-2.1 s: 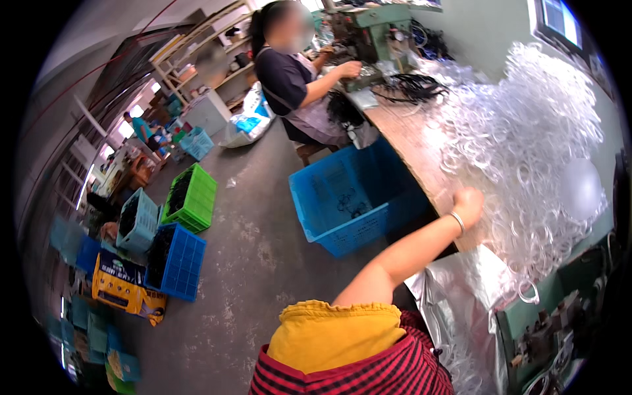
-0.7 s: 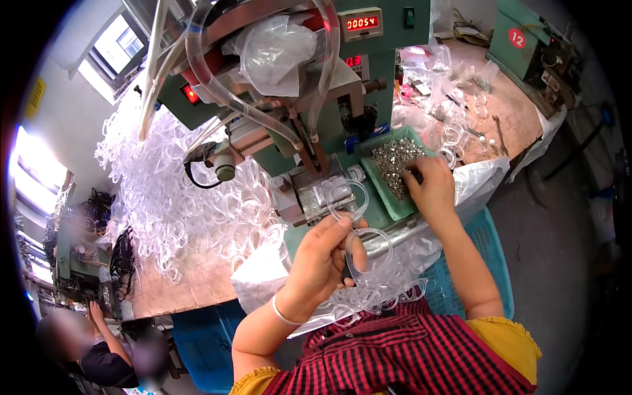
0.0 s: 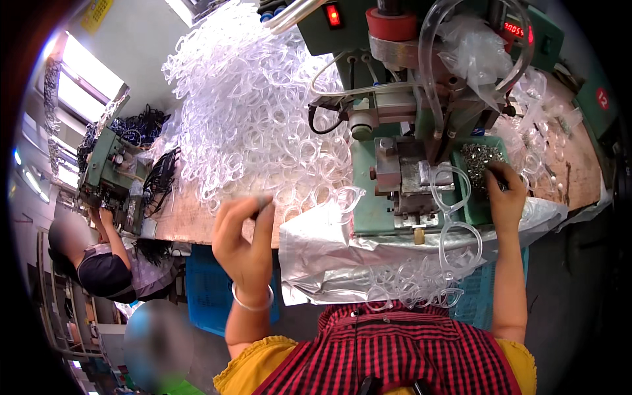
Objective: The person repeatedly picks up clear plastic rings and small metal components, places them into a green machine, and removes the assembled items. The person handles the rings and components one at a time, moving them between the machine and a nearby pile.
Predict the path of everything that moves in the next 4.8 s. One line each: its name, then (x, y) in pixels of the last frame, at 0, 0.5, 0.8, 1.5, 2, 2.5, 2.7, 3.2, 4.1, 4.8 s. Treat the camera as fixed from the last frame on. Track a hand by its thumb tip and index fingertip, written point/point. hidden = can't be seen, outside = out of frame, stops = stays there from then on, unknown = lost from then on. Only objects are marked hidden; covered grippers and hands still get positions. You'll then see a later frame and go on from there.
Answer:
clear plastic double ring: hidden (259, 176) (306, 167) (347, 132) (374, 99) (382, 166) (342, 153) (355, 175) (450, 214) (441, 219)
small metal component: hidden (518, 217) (440, 153) (418, 155) hidden hidden hidden hidden hidden hidden
left hand: (268, 207)/(267, 199) (261, 168)/(271, 170) (294, 162)/(296, 160) (329, 142)/(320, 127) (358, 113)/(349, 95) (359, 166)/(356, 149) (331, 144)/(331, 127) (336, 180)/(326, 174) (436, 227)/(440, 232) (225, 219)/(225, 211)
right hand: (491, 173)/(491, 164) (517, 221)/(519, 213) (449, 161)/(452, 140) (424, 167)/(437, 129) (481, 169)/(486, 160) (481, 166)/(486, 160) (485, 165)/(487, 161) (463, 169)/(465, 154) (484, 181)/(490, 170) (507, 162)/(511, 160)

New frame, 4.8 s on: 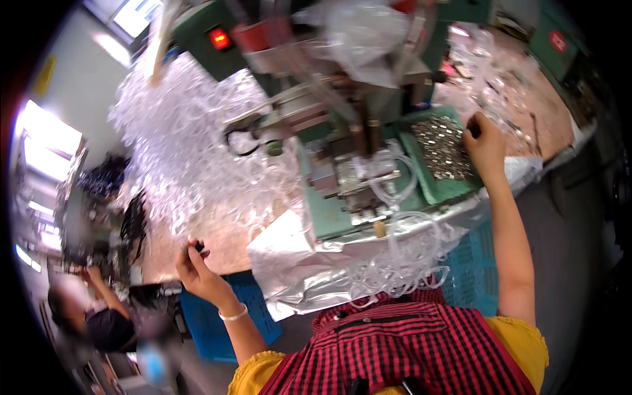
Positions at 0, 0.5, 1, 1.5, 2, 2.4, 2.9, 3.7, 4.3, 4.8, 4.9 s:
clear plastic double ring: hidden hidden (248, 186) (247, 144) (400, 201) (394, 205) (394, 205) (394, 205) hidden hidden hidden
clear plastic double ring: hidden hidden hidden hidden hidden hidden hidden (244, 187) (399, 202) (393, 206) (393, 206)
small metal component: hidden hidden (376, 145) (361, 149) hidden hidden hidden hidden hidden hidden hidden
left hand: (196, 247)/(194, 240) (249, 196)/(256, 187) (240, 174)/(244, 175) (232, 161)/(221, 149) (392, 210)/(389, 219) (310, 251)/(304, 249) (243, 157)/(229, 162) (233, 193)/(232, 189) (382, 218)/(375, 226) (355, 236)/(358, 235) (298, 235)/(292, 231)
right hand: (466, 130)/(471, 127) (460, 144)/(460, 135) (381, 144)/(389, 127) (372, 155)/(373, 121) (435, 153)/(437, 143) (470, 141)/(467, 135) (435, 143)/(435, 133) (384, 151)/(386, 114) (431, 150)/(432, 134) (436, 136)/(433, 127) (449, 138)/(447, 128)

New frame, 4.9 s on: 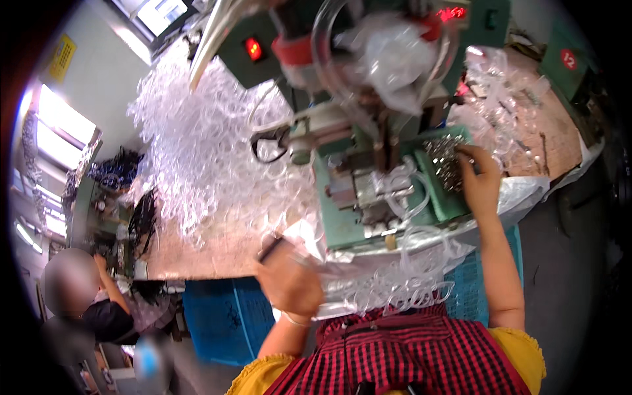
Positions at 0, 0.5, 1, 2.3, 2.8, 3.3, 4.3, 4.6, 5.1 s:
clear plastic double ring: hidden hidden (274, 189) (410, 218) (405, 221) (405, 221) hidden hidden hidden
clear plastic double ring: hidden hidden hidden hidden hidden (240, 174) (399, 219) (400, 218) (406, 224)
small metal component: hidden (473, 179) (390, 161) hidden hidden hidden hidden hidden hidden
left hand: (311, 245)/(307, 241) (272, 183)/(272, 176) (265, 188)/(267, 181) (397, 244)/(394, 244) (238, 155)/(243, 151) (243, 176)/(242, 173) (392, 237)/(388, 239) (402, 229)/(403, 235) (226, 222)/(220, 216)
right hand: (460, 157)/(459, 148) (475, 185)/(476, 178) (397, 166)/(400, 135) (454, 162)/(454, 156) (443, 164)/(440, 154) (455, 193)/(452, 177) (439, 166)/(444, 152) (439, 159)/(443, 153) (480, 163)/(479, 157)

